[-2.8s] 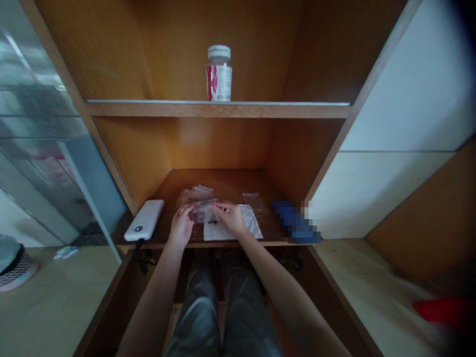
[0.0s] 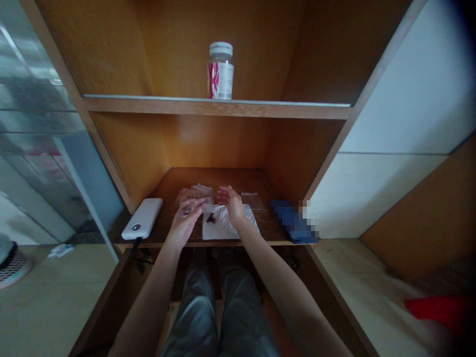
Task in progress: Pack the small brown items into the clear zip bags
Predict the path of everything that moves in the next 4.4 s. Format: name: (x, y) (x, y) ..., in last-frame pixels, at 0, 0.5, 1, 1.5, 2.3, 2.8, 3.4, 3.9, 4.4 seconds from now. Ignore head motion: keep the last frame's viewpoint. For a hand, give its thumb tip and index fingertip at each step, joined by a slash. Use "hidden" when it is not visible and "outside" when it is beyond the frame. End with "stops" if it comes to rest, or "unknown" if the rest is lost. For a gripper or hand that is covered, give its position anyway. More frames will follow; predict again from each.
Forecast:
clear zip bag: (196, 207) (208, 207) (210, 204) (205, 196) (207, 201) (208, 207) (207, 213) stops
left hand: (200, 212)/(196, 203) (212, 215)/(208, 203) (212, 209)/(208, 199) (207, 202)/(201, 188) (202, 202)/(200, 192) (206, 202)/(207, 199) (204, 204)/(205, 205) (200, 206)/(201, 205) (200, 207)/(200, 207)
right hand: (229, 186)/(220, 189) (223, 194)/(210, 198) (224, 195)/(212, 197) (219, 199)/(218, 201) (222, 197)/(220, 198) (219, 198)/(218, 197) (214, 204)/(215, 207) stops

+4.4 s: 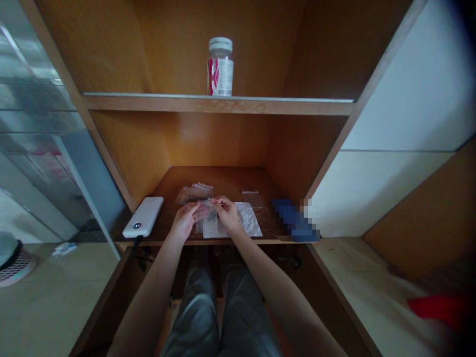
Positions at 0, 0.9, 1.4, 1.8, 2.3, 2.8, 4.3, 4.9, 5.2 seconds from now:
clear zip bag: (206, 212) (204, 215) (207, 216) (206, 217) (205, 217) (205, 217) (205, 213) (207, 198) (208, 193)
right hand: (213, 202)/(214, 207) (210, 205)/(209, 206) (211, 205)/(209, 205) (209, 206)/(208, 207) (209, 206)/(206, 207) (211, 204)/(207, 207) (214, 200)/(209, 203) (218, 199)/(216, 197) (216, 201)/(214, 193)

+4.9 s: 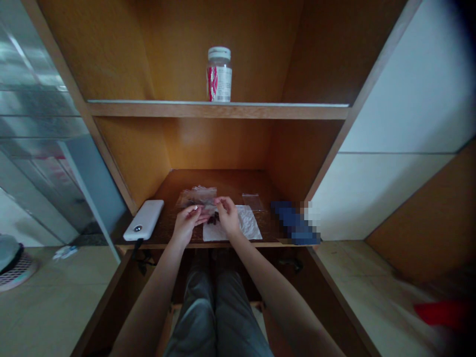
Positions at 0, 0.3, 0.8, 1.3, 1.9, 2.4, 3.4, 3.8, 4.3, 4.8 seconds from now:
clear zip bag: (207, 201) (208, 196) (244, 187) (252, 198) stops
left hand: (202, 209)/(203, 208) (202, 209)/(203, 207) (202, 209)/(203, 209) (203, 209)/(204, 210) (202, 209)/(205, 209) (203, 209)/(204, 210) (207, 210)/(208, 199) (206, 205)/(211, 196) (213, 202)/(215, 200) unknown
right hand: (218, 202)/(216, 200) (216, 204)/(214, 196) (248, 188)/(251, 182) (254, 200)/(255, 193) (253, 202)/(253, 199) (253, 202)/(252, 198) (244, 202)/(244, 194) (243, 204)/(245, 195) (248, 201)/(245, 194) (249, 202)/(244, 194)

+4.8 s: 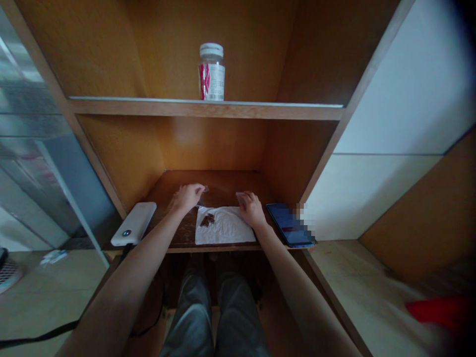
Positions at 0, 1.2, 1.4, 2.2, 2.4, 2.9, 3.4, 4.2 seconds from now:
right hand: (244, 204)/(239, 196) (229, 195)/(225, 186) (217, 199)/(212, 192) (201, 204)/(200, 207) (199, 202)/(199, 206) (202, 213)/(199, 207) (200, 218)/(192, 210) (199, 220)/(192, 214)

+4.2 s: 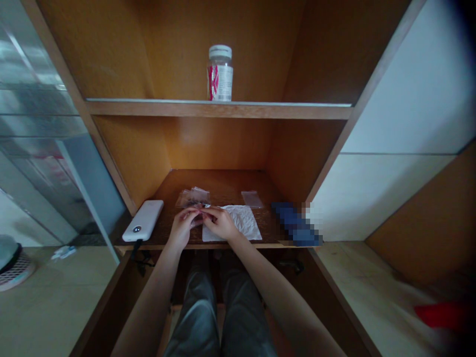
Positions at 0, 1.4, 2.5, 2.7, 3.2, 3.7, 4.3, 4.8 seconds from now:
clear zip bag: (197, 212) (197, 211) (198, 210) (199, 210) (198, 207) (197, 202) (196, 208) (196, 209)
left hand: (199, 213)/(199, 214) (202, 215)/(199, 217) (194, 211)/(191, 204) (191, 209)/(185, 203) (189, 209)/(182, 204) (194, 211)/(193, 207) (199, 216)/(198, 199) (197, 215)/(196, 200)
right hand: (206, 218)/(199, 211) (207, 214)/(206, 216) (209, 210)/(205, 207) (209, 209)/(206, 208) (205, 210)/(200, 210) (203, 198)/(205, 207) (201, 208)/(202, 212) (200, 211)/(204, 214)

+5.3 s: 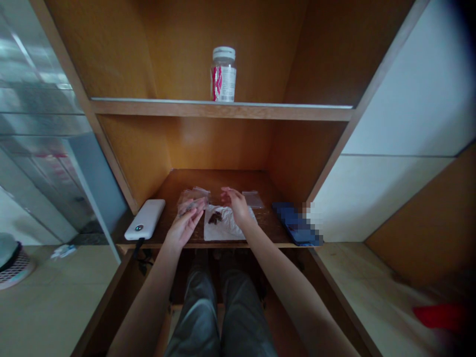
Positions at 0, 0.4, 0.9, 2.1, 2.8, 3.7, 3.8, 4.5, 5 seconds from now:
clear zip bag: (193, 206) (195, 207) (207, 211) (207, 205) (208, 199) (205, 201) (206, 202) (206, 217) (205, 219)
left hand: (196, 210)/(193, 201) (198, 211)/(196, 202) (209, 215)/(205, 204) (212, 209)/(205, 195) (202, 210)/(203, 203) (200, 211)/(200, 203) (201, 211)/(200, 202) (204, 213)/(205, 210) (202, 211)/(202, 210)
right hand: (226, 189)/(221, 190) (227, 196)/(222, 192) (228, 197)/(219, 193) (223, 202)/(219, 203) (224, 200)/(222, 201) (219, 203)/(219, 203) (221, 203)/(221, 204) (210, 212)/(208, 211) (210, 211)/(208, 211)

